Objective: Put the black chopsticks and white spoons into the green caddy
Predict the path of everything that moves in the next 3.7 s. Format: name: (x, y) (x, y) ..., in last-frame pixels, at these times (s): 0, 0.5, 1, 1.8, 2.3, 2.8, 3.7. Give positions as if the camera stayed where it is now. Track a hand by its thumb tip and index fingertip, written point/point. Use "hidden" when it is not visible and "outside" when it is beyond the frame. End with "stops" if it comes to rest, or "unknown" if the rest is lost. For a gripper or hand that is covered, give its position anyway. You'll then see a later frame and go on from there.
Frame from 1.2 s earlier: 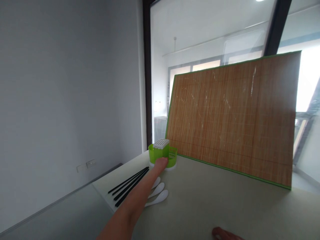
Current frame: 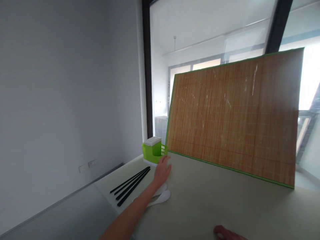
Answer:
pair of black chopsticks: (130, 180) (130, 180) (130, 180) (130, 180) (130, 180) (130, 180) (139, 181)
pair of black chopsticks: (133, 184) (133, 184) (133, 184) (133, 184) (133, 184) (133, 184) (140, 182)
pair of black chopsticks: (134, 187) (134, 187) (134, 187) (134, 187) (134, 187) (134, 187) (141, 182)
white soup spoon: hidden (150, 190) (150, 190) (177, 198) hidden hidden outside
white soup spoon: (161, 190) (161, 190) (161, 190) (184, 204) hidden hidden outside
white soup spoon: (161, 198) (161, 198) (161, 198) (190, 218) hidden hidden outside
left hand: (170, 167)/(171, 159) outside/(221, 226) (185, 219)/(187, 202) (180, 224)/(185, 211) unknown

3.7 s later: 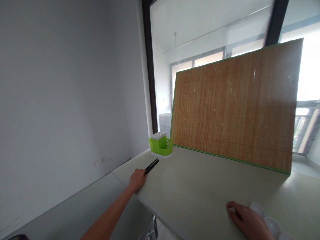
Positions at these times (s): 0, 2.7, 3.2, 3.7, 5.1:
green plastic caddy: (161, 146) hidden (235, 175) (239, 174) (239, 174)
pair of black chopsticks: (149, 168) (220, 201) (220, 196) hidden (184, 188)
pair of black chopsticks: (149, 169) (228, 187) (232, 187) stops
pair of black chopsticks: (150, 169) (229, 187) (234, 187) stops
right hand: (231, 209)/(228, 209) (225, 217)/(216, 210) unknown

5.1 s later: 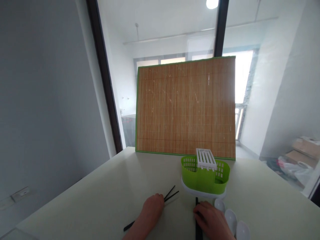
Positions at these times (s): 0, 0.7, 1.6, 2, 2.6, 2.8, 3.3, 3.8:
pair of black chopsticks: (151, 209) (183, 186) (176, 152) (191, 153) (193, 156) stops
left hand: (156, 205)/(161, 205) (183, 191)/(183, 190) (180, 156)/(180, 154) (193, 151)/(192, 151) (191, 157)/(192, 155) (190, 160)/(188, 162) (185, 169)/(183, 172) (190, 228)/(189, 227)
right hand: (199, 215)/(195, 216) (182, 206)/(182, 209) (186, 206)/(184, 207) (186, 209)/(185, 211) (185, 211)/(184, 213) (185, 210)/(184, 213) (188, 208)/(185, 212) (190, 200)/(189, 206)

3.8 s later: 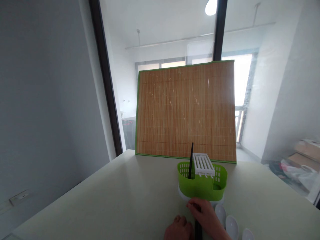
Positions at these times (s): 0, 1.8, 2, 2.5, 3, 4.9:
pair of black chopsticks: (198, 229) (183, 202) (179, 187) (187, 157) (189, 160) (189, 160)
pair of black chopsticks: (199, 229) hidden hidden hidden hidden (183, 211)
left hand: (190, 234)/(190, 233) (184, 203)/(185, 204) (180, 185)/(180, 185) (188, 155)/(186, 154) (189, 161)/(189, 160) unknown
right hand: (190, 205)/(189, 211) (186, 223)/(185, 225) (187, 220)/(182, 217) (186, 223)/(180, 219) (186, 226)/(179, 221) (179, 215)/(182, 224)

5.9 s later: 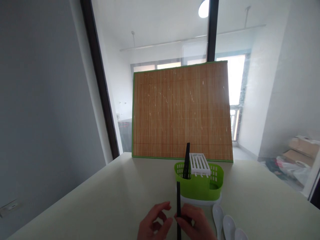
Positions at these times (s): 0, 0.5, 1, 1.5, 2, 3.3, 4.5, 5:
pair of black chopsticks: (179, 210) (179, 212) (163, 157) (180, 159) (184, 161) stops
white soup spoon: (218, 219) (218, 219) (218, 219) (218, 219) (218, 219) (217, 221) (191, 210) (175, 159)
right hand: (177, 218)/(180, 227) (178, 220)/(183, 229) (186, 210)/(182, 206) (183, 214)/(180, 217) (181, 217)/(179, 220) (221, 208)/(221, 209) (197, 204)/(191, 195) (198, 204)/(193, 196)

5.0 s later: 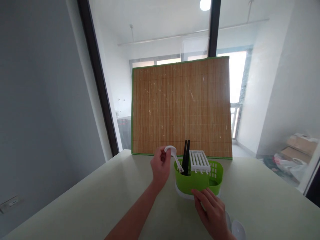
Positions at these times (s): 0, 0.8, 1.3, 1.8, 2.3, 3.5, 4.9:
white soup spoon: (174, 156) (182, 163) stops
white soup spoon: (228, 222) (228, 222) (228, 222) (216, 220) (211, 229) (202, 202) (180, 163)
left hand: (170, 152)/(169, 151) (178, 158)/(178, 156) (178, 186)/(179, 181) (186, 198)/(187, 194) (204, 224)/(204, 219) (196, 210)/(194, 213) (180, 160)/(178, 163)
right hand: (197, 200)/(192, 192) (204, 193)/(200, 194) (220, 208)/(218, 205) (217, 204)/(210, 202) (206, 203)/(200, 202) (199, 196)/(198, 193) (193, 199)/(190, 202)

